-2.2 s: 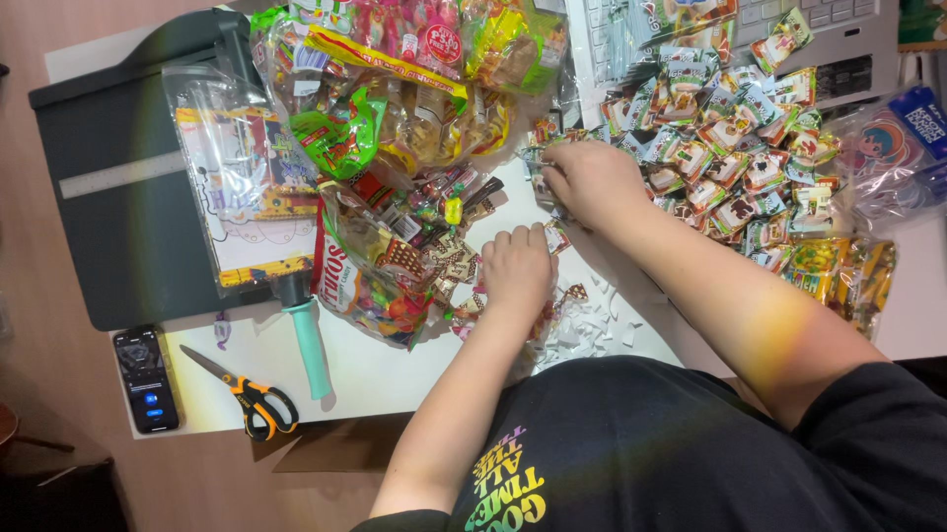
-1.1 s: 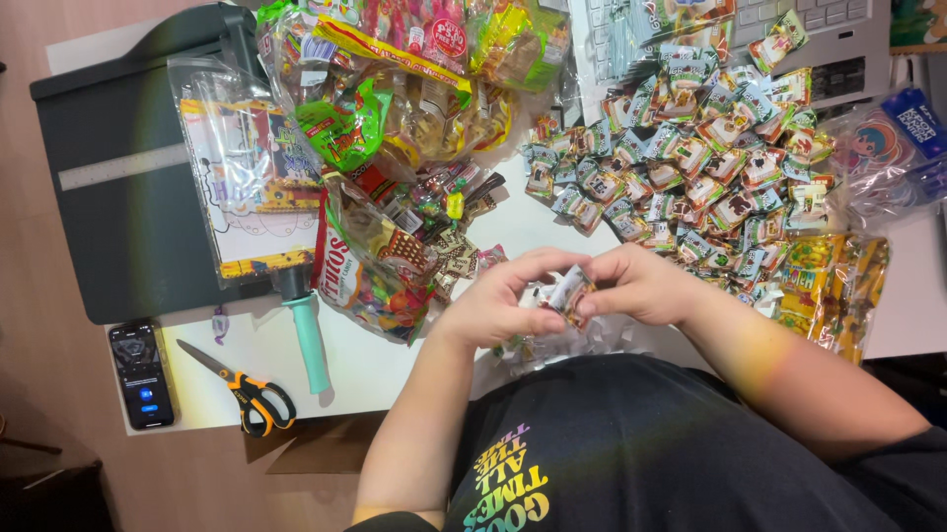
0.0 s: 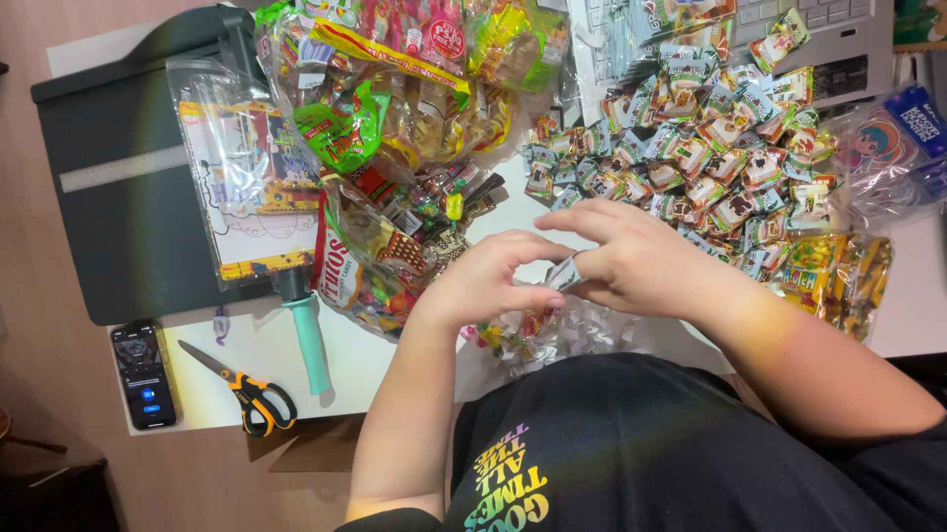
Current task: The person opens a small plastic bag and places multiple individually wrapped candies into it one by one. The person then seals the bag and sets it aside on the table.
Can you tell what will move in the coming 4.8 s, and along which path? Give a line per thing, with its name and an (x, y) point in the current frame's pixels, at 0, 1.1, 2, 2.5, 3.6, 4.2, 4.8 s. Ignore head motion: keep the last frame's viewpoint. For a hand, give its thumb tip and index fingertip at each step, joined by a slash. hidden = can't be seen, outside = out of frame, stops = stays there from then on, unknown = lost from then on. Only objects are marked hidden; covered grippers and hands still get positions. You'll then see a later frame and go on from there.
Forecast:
small printed paper candy pouch: (564, 275) (526, 259) (548, 274) (558, 273) (581, 315) (555, 328) (547, 315)
pink wrapped candy: hidden hidden (596, 252) (589, 255) (594, 283) (609, 311) (590, 300)
left hand: (565, 299)/(572, 256) (525, 287)/(544, 262) (542, 302)/(557, 269) (546, 298)/(552, 270) (575, 336)/(581, 307) (539, 355)/(566, 330) (530, 341)/(554, 322)
right hand: (564, 284)/(592, 274) (538, 269)/(538, 271) (610, 252)/(591, 226) (616, 253)/(589, 239) (600, 257)/(586, 279) (598, 295)/(595, 316) (608, 306)/(583, 276)

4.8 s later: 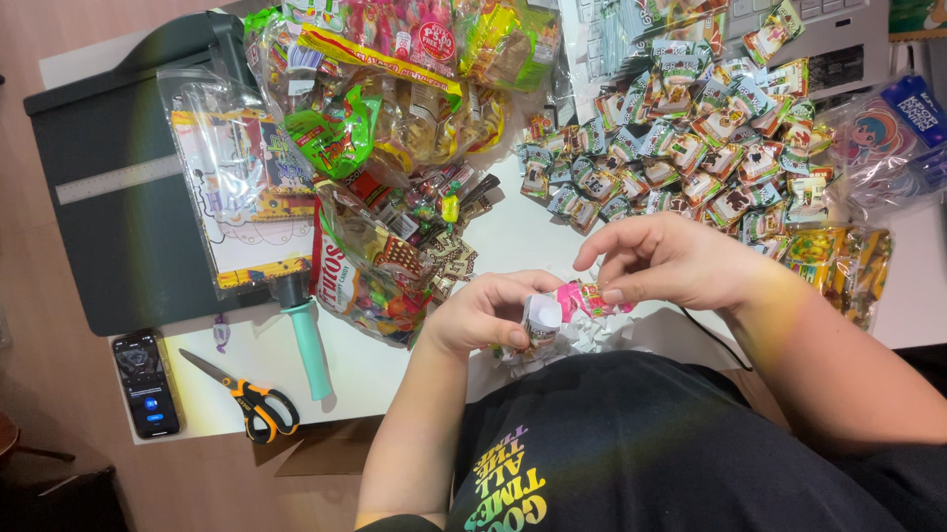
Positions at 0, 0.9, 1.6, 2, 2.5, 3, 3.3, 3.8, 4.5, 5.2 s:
small printed paper candy pouch: (543, 316) (516, 282) (550, 300) (530, 264) (512, 250) (543, 284) (584, 280) (525, 246) (539, 230) (548, 229)
pink wrapped candy: (586, 300) (602, 317) (586, 309) (588, 321) (577, 301) stops
left hand: (527, 342)/(551, 323) (514, 305)/(531, 281) (548, 325)/(560, 307) (536, 283)/(534, 261) (517, 267)/(512, 244) (549, 300)/(540, 277) (595, 296)/(583, 268) (528, 263)/(520, 235) (540, 238)/(528, 218) (544, 247)/(534, 213)
right hand: (605, 305)/(579, 276) (602, 307)/(593, 305) (601, 305)/(596, 302) (596, 306)/(596, 309) (551, 206)/(550, 205) (507, 209)/(510, 208) (469, 285)/(461, 274) (493, 273)/(473, 247) (572, 211)/(594, 200) (562, 236)/(564, 227)

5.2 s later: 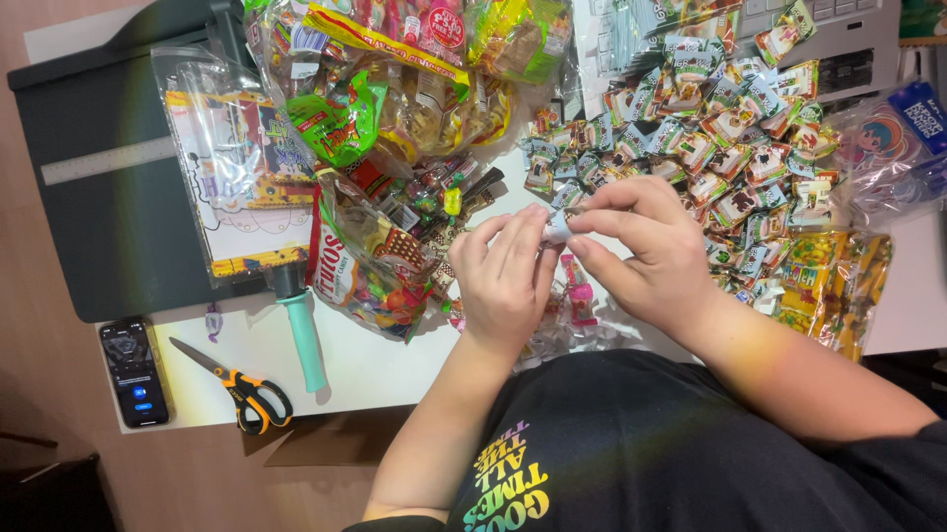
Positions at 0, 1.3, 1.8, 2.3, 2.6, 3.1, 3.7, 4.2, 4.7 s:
small printed paper candy pouch: (558, 226) (590, 249) (587, 249) (517, 222) (550, 236) (526, 254) (571, 265) (571, 267) (584, 254)
left hand: (553, 244)/(544, 209) (587, 252)/(591, 235) (576, 248)/(585, 235) (511, 229)/(508, 205) (544, 245)/(544, 221) (513, 253)/(539, 230) (551, 282)/(582, 272) (548, 274)/(584, 264) (570, 251)/(578, 242)
right hand: (572, 234)/(575, 224) (605, 249)/(595, 239) (603, 238)/(603, 244) (619, 242)/(618, 245) (578, 241)/(570, 235) (575, 294)/(564, 289) (569, 301)/(555, 256) (575, 275)/(567, 250) (580, 260)/(570, 244)

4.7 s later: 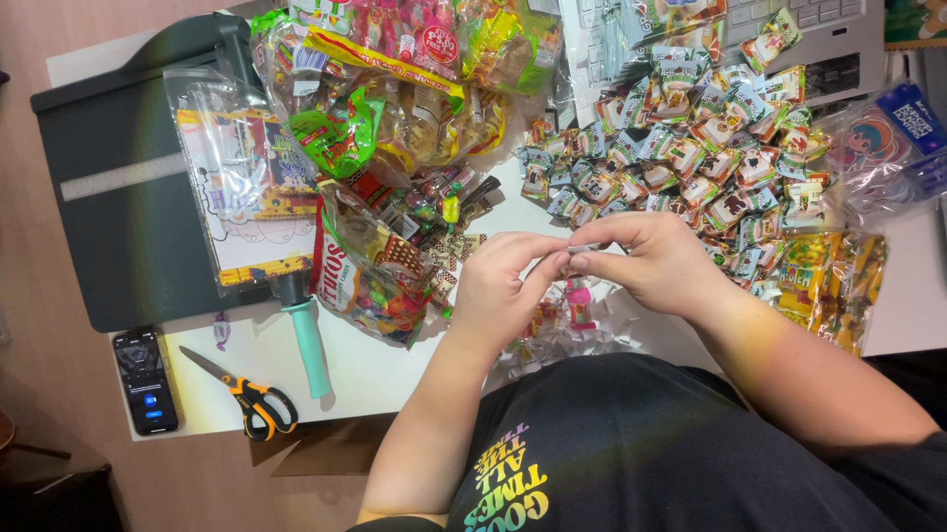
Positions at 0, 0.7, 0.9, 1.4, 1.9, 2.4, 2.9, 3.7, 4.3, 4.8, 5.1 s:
small printed paper candy pouch: (577, 257) (581, 258) (582, 256) (582, 248) (580, 259) (568, 270) (548, 245) (546, 237) (546, 244) stops
clear plastic bag: hidden hidden hidden hidden hidden hidden (853, 136) (888, 142) (724, 265) (590, 224) (526, 133)
left hand: (563, 254)/(571, 245) (569, 239)/(569, 233) (567, 239)/(567, 236) (565, 234)/(566, 232) (561, 236)/(557, 247) (550, 257)/(549, 261) (537, 249)/(526, 229) (582, 270)/(577, 242) (631, 308)/(622, 202) (519, 253)/(515, 253) (481, 235)/(494, 238)
right hand: (575, 263)/(564, 248) (575, 232)/(569, 231) (573, 231)/(562, 240) (585, 218)/(580, 227) (576, 241)/(568, 252) (644, 239)/(647, 220) (828, 137)/(826, 144) outside (788, 193)/(777, 211) (672, 175)/(664, 173) (685, 144)/(647, 123)

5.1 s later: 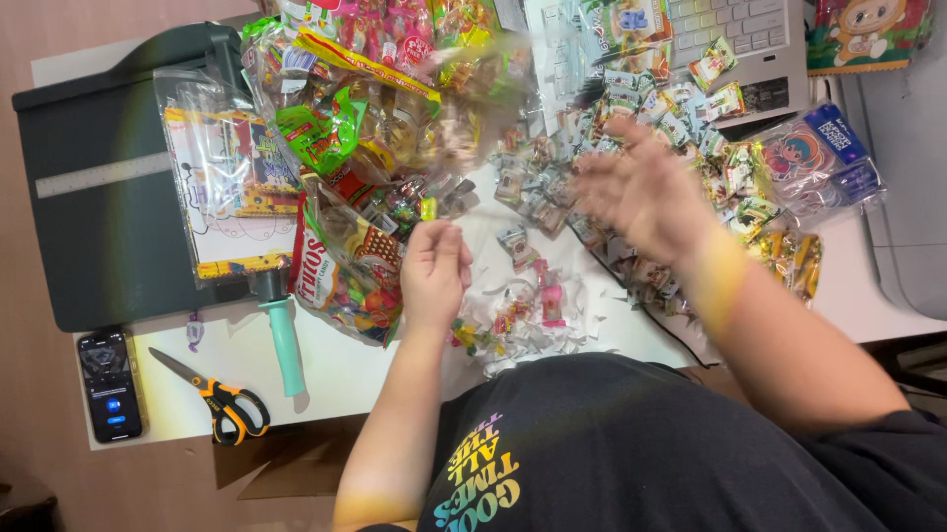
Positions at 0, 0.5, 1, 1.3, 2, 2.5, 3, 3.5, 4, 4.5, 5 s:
small printed paper candy pouch: (516, 247) (516, 247) (516, 247) (517, 246) (652, 82) (572, 245) (583, 233) hidden hidden hidden hidden
clear plastic bag: (496, 133) (511, 164) (488, 238) (482, 237) (538, 213) (537, 245) (565, 264) (541, 276) (544, 228) (528, 211) (524, 254)
left hand: (454, 227)/(466, 230) (477, 261)/(472, 255) (455, 241)/(430, 213) (463, 242)/(430, 204) (498, 252)/(483, 214) (487, 226)/(481, 210) (563, 237)/(552, 249) (530, 250)/(520, 254) (514, 216)/(497, 228) (508, 257)/(510, 264) (488, 240)/(496, 258)
right hand: (634, 140)/(602, 125) (562, 243)/(565, 226) (561, 278)/(554, 267) (511, 254)/(518, 233) (659, 77)/(674, 53) (570, 233)/(560, 231) (563, 213)/(560, 212) (533, 188)/(539, 207) (570, 227)/(584, 216) (576, 120)/(562, 149) (543, 219)/(548, 210)

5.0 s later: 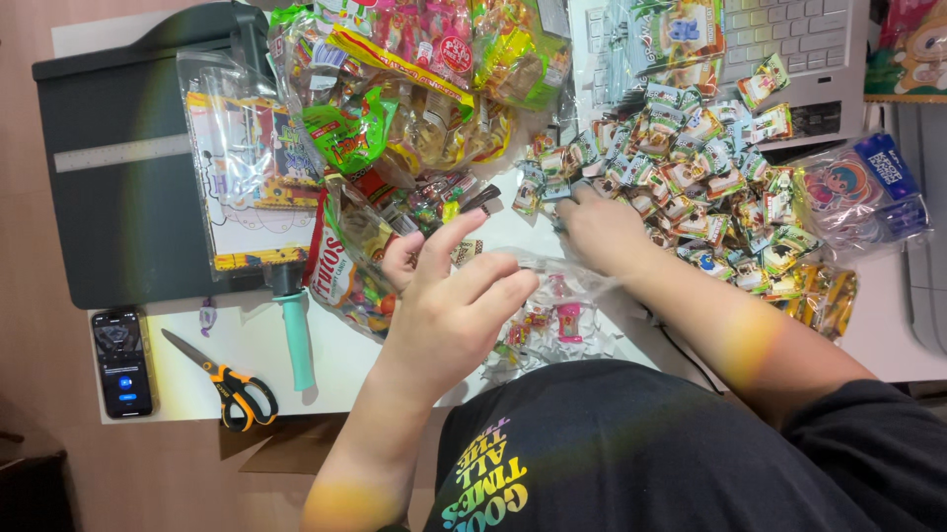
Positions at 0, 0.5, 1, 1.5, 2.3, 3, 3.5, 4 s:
clear plastic bag: (555, 288) (562, 279) (551, 265) (565, 253) (573, 260) (563, 264) (541, 255) (510, 243)
small printed candy packet: (570, 198) (562, 242) hidden hidden hidden hidden hidden hidden
small printed candy packet: hidden hidden hidden hidden (631, 99) (552, 211) hidden hidden
left hand: (518, 271)/(525, 289) (511, 235)/(529, 238) (502, 228)/(514, 236) (492, 229)/(515, 232) (530, 251)/(537, 263) (547, 230)/(547, 239) (510, 243)/(517, 270) (525, 250)/(536, 274)
right hand: (566, 230)/(572, 220) (584, 219)/(568, 218) (532, 173)/(529, 165) (570, 140)/(572, 125) (631, 100)/(637, 87) (561, 210)/(565, 212) (605, 170)/(597, 176) (552, 185)/(567, 154)

